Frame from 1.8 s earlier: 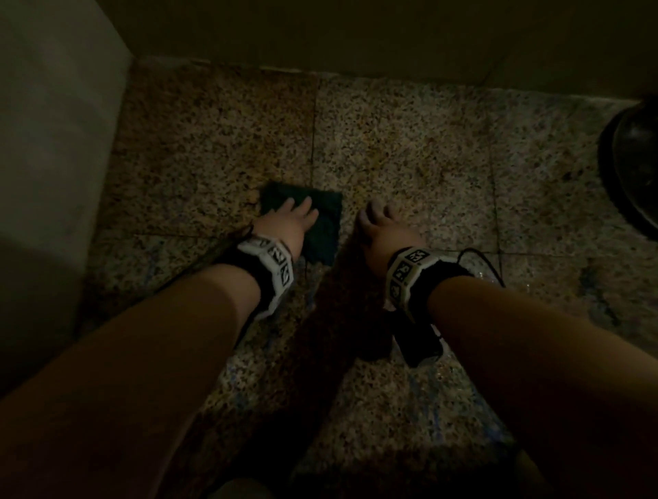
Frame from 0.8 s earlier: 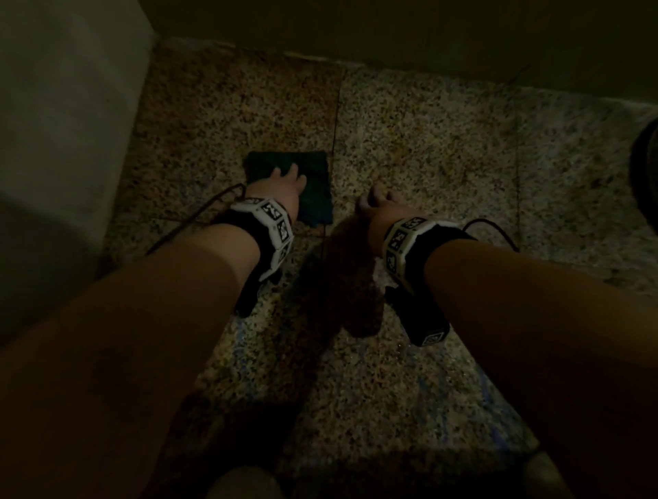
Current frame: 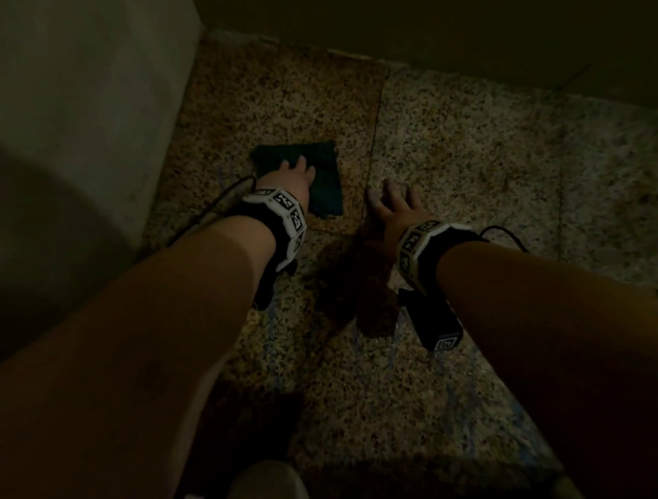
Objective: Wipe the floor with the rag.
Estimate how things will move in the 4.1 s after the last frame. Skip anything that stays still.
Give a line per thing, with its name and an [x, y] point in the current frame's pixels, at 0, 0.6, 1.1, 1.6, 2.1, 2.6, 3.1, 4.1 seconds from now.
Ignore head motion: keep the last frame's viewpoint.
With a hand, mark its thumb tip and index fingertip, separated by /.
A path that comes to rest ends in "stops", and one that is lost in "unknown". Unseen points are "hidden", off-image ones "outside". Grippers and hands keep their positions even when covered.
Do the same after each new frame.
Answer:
dark green rag: [299, 179] [284, 175] [275, 210] [261, 175] [238, 181] [235, 214] [211, 165] [204, 231]
left hand: [288, 213]/[306, 167] [279, 198]/[293, 161] [259, 248]/[288, 201] [258, 201]/[267, 162] [241, 204]/[242, 166] [224, 243]/[241, 203] [209, 181]/[212, 156] [200, 261]/[209, 219]
right hand: [361, 246]/[365, 193] [346, 242]/[350, 190] [321, 232]/[325, 184] [326, 234]/[325, 188] [329, 234]/[327, 188] [328, 232]/[327, 188] [337, 239]/[325, 193] [334, 247]/[329, 201]

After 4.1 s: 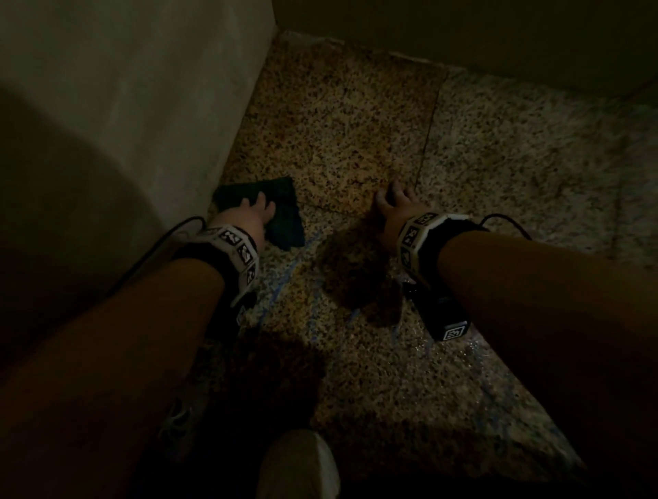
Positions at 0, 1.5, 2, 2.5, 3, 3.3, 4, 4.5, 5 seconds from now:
dark green rag: [259, 213] [265, 234] [280, 237] [296, 241] [311, 245] [317, 237] [342, 239] [365, 254] [375, 277]
left hand: [254, 239]/[264, 203] [262, 255]/[277, 222] unknown

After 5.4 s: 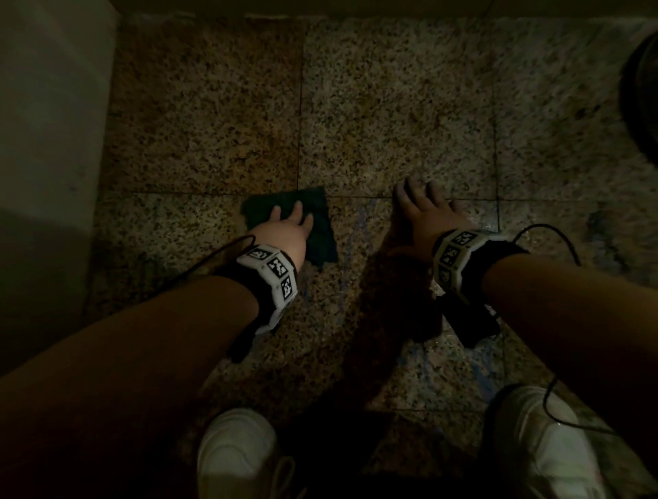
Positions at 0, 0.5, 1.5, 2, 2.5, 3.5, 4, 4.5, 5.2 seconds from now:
dark green rag: [290, 226] [299, 244] [328, 220] [345, 241] [359, 220] [383, 216] [404, 238] [406, 203] [425, 211]
left hand: [282, 248]/[308, 214] [280, 265]/[317, 235] [322, 250]/[345, 210] [336, 259]/[365, 233] [358, 232]/[383, 204] [336, 213]/[337, 180] [336, 221]/[329, 175] [352, 228]/[340, 179] [365, 235]/[347, 177]
right hand: [388, 251]/[398, 187] [387, 251]/[397, 188] [409, 246]/[398, 191] [402, 247]/[415, 186] [405, 245]/[419, 188] [408, 211]/[411, 162] [396, 257]/[385, 224] [396, 220]/[386, 191] [426, 232]/[402, 203]

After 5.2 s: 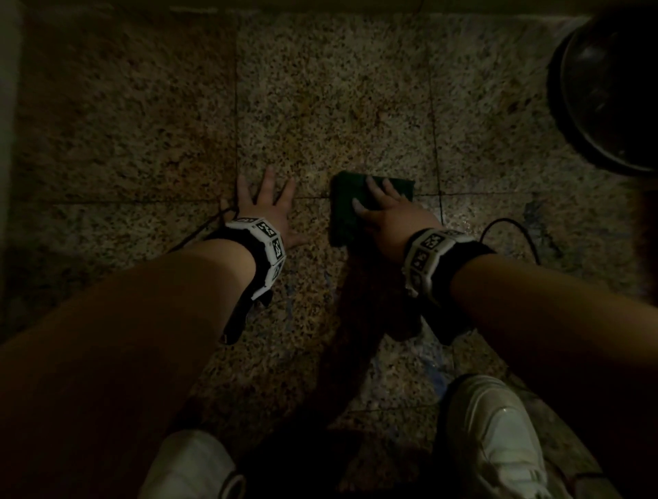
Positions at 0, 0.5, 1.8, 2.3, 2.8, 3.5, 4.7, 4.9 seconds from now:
dark green rag: [371, 209] [397, 245] [410, 201] [434, 245] [434, 194] [450, 203] [507, 256] [505, 247]
left hand: [312, 237]/[291, 177] [332, 243]/[321, 177] [328, 246]/[321, 179] [378, 249]/[373, 191] [373, 254]/[371, 194] [378, 243]/[372, 195] [452, 241]/[432, 183] [464, 251]/[446, 192]
right hand: [373, 230]/[348, 202] [399, 272]/[377, 235] [411, 218]/[389, 192] [450, 266]/[420, 231] [446, 222]/[417, 185] [467, 225]/[431, 193] [517, 278]/[485, 244] [518, 268]/[486, 234]

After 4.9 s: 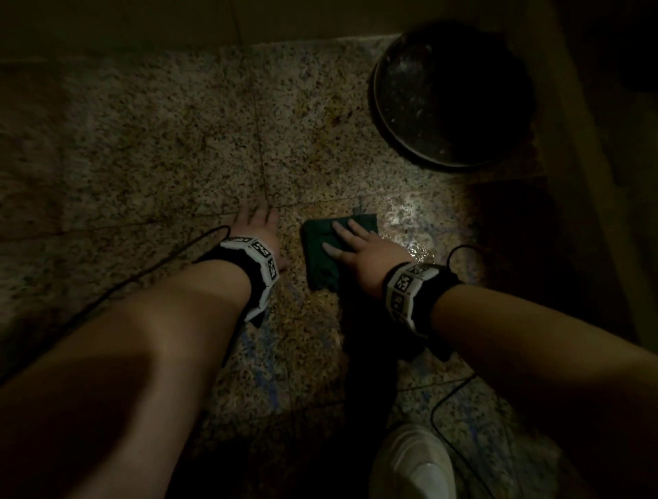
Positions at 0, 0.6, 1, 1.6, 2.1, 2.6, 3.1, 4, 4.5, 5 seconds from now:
dark green rag: [340, 251] [374, 257] [367, 204] [388, 225] [402, 225] [418, 206] [448, 212] [465, 211] [480, 236] [489, 212]
left hand: [290, 259]/[272, 204] [303, 250]/[287, 195] [319, 250]/[298, 191] [331, 245]/[318, 189] [327, 248]/[317, 192] [329, 248]/[316, 192] [354, 234]/[351, 193] [382, 237]/[380, 188] [402, 243]/[396, 190] [397, 253]/[396, 194]
right hand: [354, 269]/[321, 240] [385, 280]/[354, 247] [370, 226]/[349, 192] [386, 236]/[371, 210] [391, 240]/[386, 213] [415, 222]/[400, 195] [451, 232]/[431, 196] [453, 224]/[452, 193] [491, 252]/[469, 218] [505, 227]/[480, 195]

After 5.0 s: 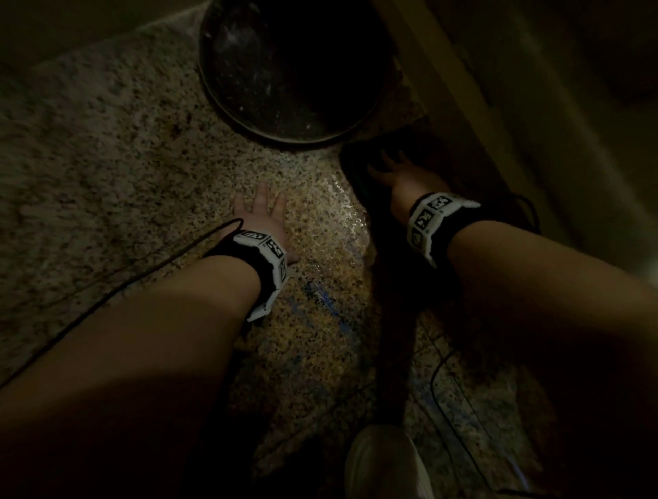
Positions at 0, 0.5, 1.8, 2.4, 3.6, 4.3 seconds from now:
dark green rag: [380, 176] [402, 164] [438, 214] [418, 192] [416, 250] [387, 268]
right hand: [400, 188]/[366, 161] [406, 187]/[387, 150] [442, 243]/[412, 208] [428, 216]/[398, 179] [436, 270]/[399, 236] [405, 295]/[365, 261]

